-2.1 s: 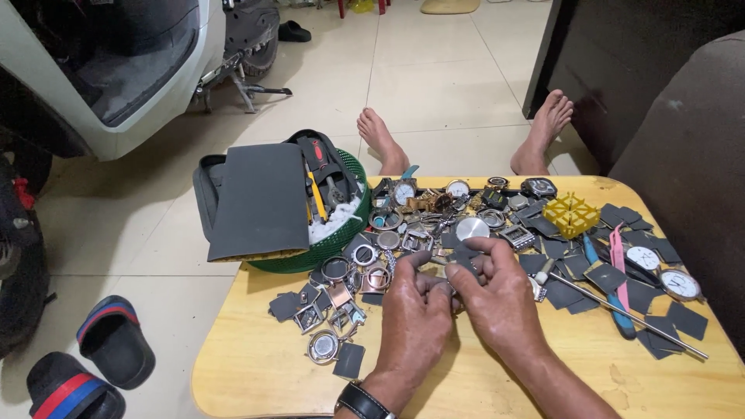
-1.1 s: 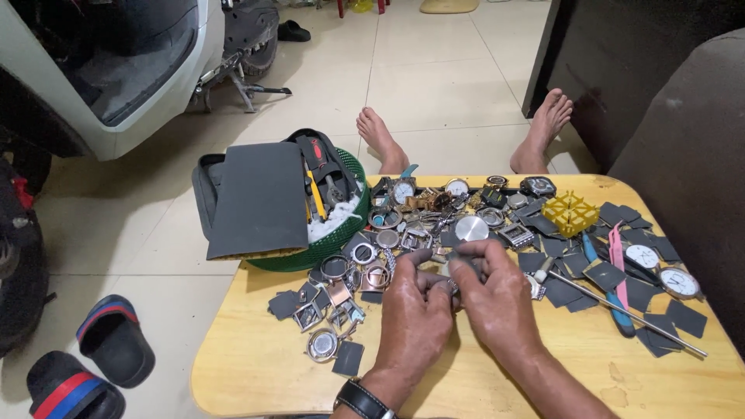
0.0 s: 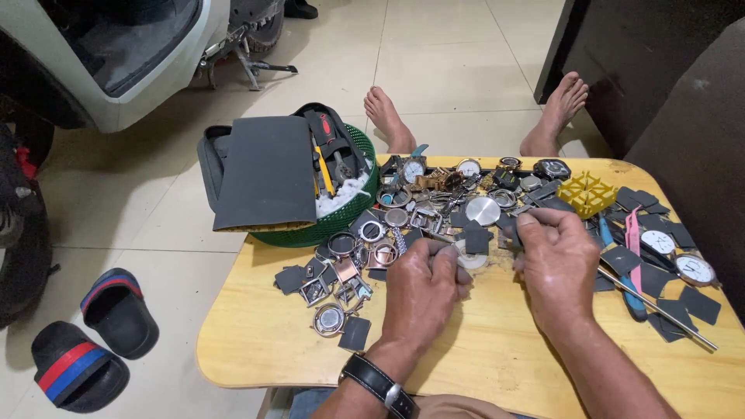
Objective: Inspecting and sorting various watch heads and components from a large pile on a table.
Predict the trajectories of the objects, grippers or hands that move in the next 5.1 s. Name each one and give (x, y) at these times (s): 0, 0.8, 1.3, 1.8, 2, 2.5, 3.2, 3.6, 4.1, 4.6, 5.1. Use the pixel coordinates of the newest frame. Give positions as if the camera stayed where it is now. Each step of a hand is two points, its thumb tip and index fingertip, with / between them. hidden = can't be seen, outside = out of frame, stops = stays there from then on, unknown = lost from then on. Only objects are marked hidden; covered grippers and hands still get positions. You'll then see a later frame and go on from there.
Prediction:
silver metal link watch band: (456, 257) (458, 253) (464, 254) (466, 254) (466, 254) (469, 256) (463, 260) (470, 241) (466, 241) (458, 252) (460, 249)
left hand: (455, 254)/(460, 259) (457, 258)/(468, 261) (465, 260)/(475, 271) (455, 262)/(462, 276) (457, 260)/(468, 273) (460, 262)/(468, 279) (460, 266)/(475, 270) (455, 261)/(468, 267) stops
right hand: (522, 223)/(530, 215) (458, 235)/(460, 237) (466, 240)/(469, 228) (460, 249)/(468, 214) (469, 239)/(471, 220) (470, 240)/(475, 225) (465, 243)/(471, 221) (460, 250)/(465, 226) (461, 253)/(469, 220) (466, 248)/(477, 217) (469, 241)/(474, 227)

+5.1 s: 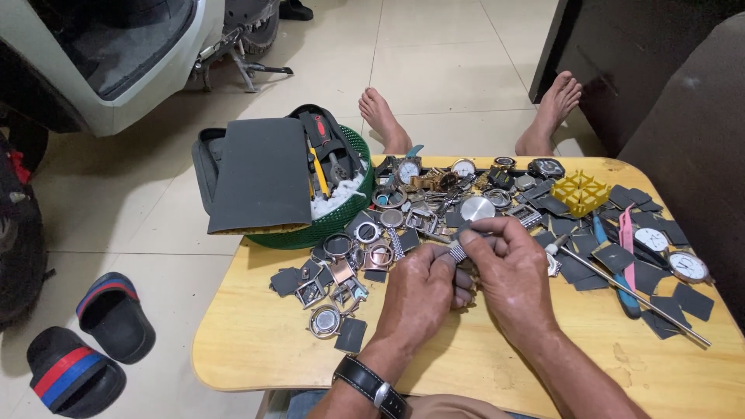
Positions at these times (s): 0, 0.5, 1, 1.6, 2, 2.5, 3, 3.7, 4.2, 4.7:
small dark sandpaper square: (468, 237) (468, 241) (466, 239) (470, 240) (466, 242) hidden hidden (466, 247) (461, 244) (460, 250)
left hand: (448, 259)/(463, 264) (460, 266)/(471, 274) (448, 259)/(464, 264) (458, 267)/(467, 278) (458, 269)/(469, 279) (455, 268)/(464, 279) (455, 267)/(464, 277) (447, 261)/(463, 262) (451, 265)/(465, 269) (452, 263)/(464, 273)
right hand: (466, 243)/(471, 229) (462, 248)/(467, 230) (464, 249)/(474, 223) (467, 244)/(470, 231) (464, 242)/(469, 230) (459, 252)/(465, 233) (457, 252)/(453, 236) (467, 251)/(477, 225) (460, 254)/(457, 244) (460, 250)/(454, 235)

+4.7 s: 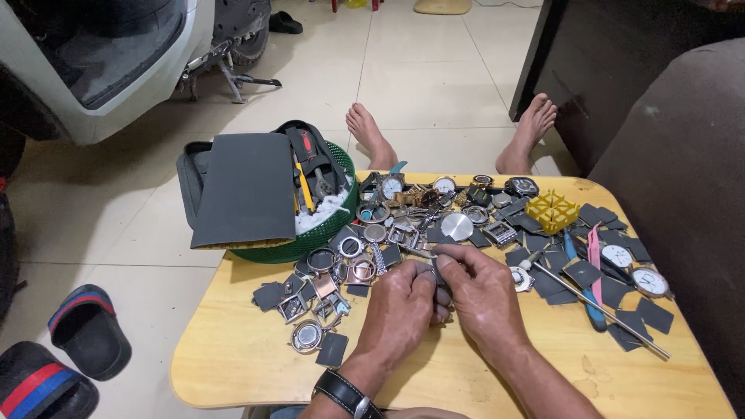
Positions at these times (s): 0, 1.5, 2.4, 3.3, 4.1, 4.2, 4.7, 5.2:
silver metal link watch band: (438, 271) (437, 273) (437, 273) (435, 272) (444, 280) (445, 279) (452, 276) (461, 265)
small dark sandpaper square: (440, 267) (446, 252) (449, 253) (447, 252) (450, 265) (447, 268) (451, 257) (451, 253)
right hand: (440, 267)/(434, 252) (447, 272)/(453, 249) (451, 271)/(460, 248) (447, 273)/(455, 251) (453, 272)/(452, 254) (448, 276)/(444, 258) (463, 261)/(465, 248) (450, 275)/(462, 245)

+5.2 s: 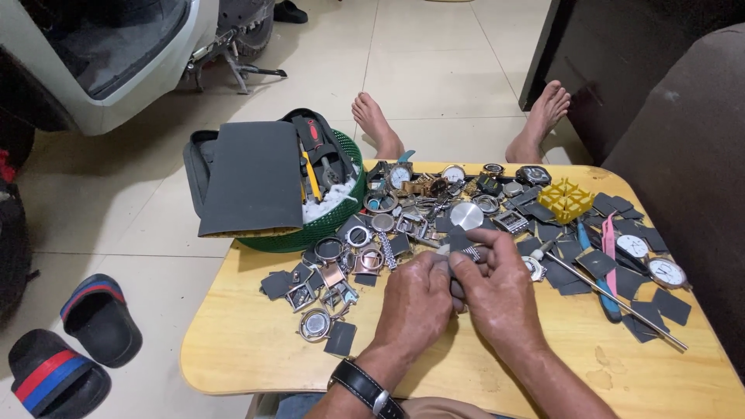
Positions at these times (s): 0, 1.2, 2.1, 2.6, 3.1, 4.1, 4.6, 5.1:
silver metal link watch band: (469, 254) (471, 256) (449, 262) (459, 264) (475, 261) (467, 261) (455, 264) (447, 264)
right hand: (458, 264)/(470, 234) (456, 263)/(469, 240) (464, 264)/(472, 233) (475, 253)/(481, 239) (463, 267)/(474, 243) (455, 270)/(466, 241) (471, 259)/(484, 233) (457, 267)/(470, 240)

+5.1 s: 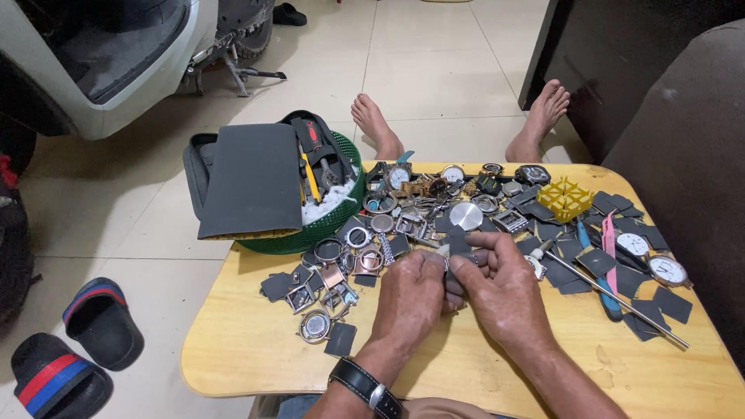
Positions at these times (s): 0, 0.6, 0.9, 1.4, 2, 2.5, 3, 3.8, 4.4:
silver metal link watch band: (447, 264) (444, 266) (465, 264) (450, 265) (449, 264) (451, 267) (450, 264) (458, 267) (456, 263)
right hand: (457, 267)/(469, 240) (453, 274)/(445, 256) (451, 273)/(457, 247) (464, 264)/(471, 235) (461, 267)/(454, 253) (458, 262)/(466, 243) (463, 268)/(470, 239) (468, 258)/(471, 239) (479, 249)/(484, 237)

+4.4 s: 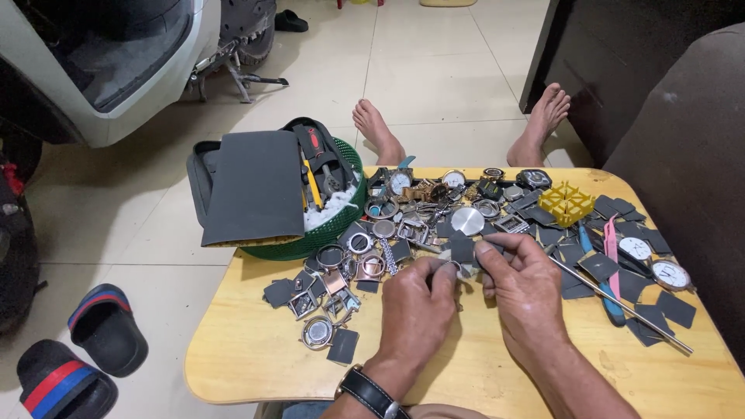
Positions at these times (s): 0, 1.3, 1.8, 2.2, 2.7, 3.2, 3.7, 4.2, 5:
silver metal link watch band: (456, 267) (470, 276) (464, 271) (472, 273) (468, 272) (456, 262) (459, 270) (468, 275) (463, 269)
left hand: (452, 272)/(459, 285) (467, 280)/(480, 288) (459, 272)/(470, 284) (468, 277)/(478, 290) (463, 277)/(474, 291) (455, 267)/(469, 269) (465, 276)/(481, 280) (468, 282)/(482, 286) (461, 275)/(476, 280)
right hand: (479, 253)/(484, 241) (473, 256)/(479, 242) (468, 262)/(471, 238) (474, 253)/(475, 243) (469, 260)/(473, 244) (464, 266)/(459, 245) (463, 265)/(467, 239) stops

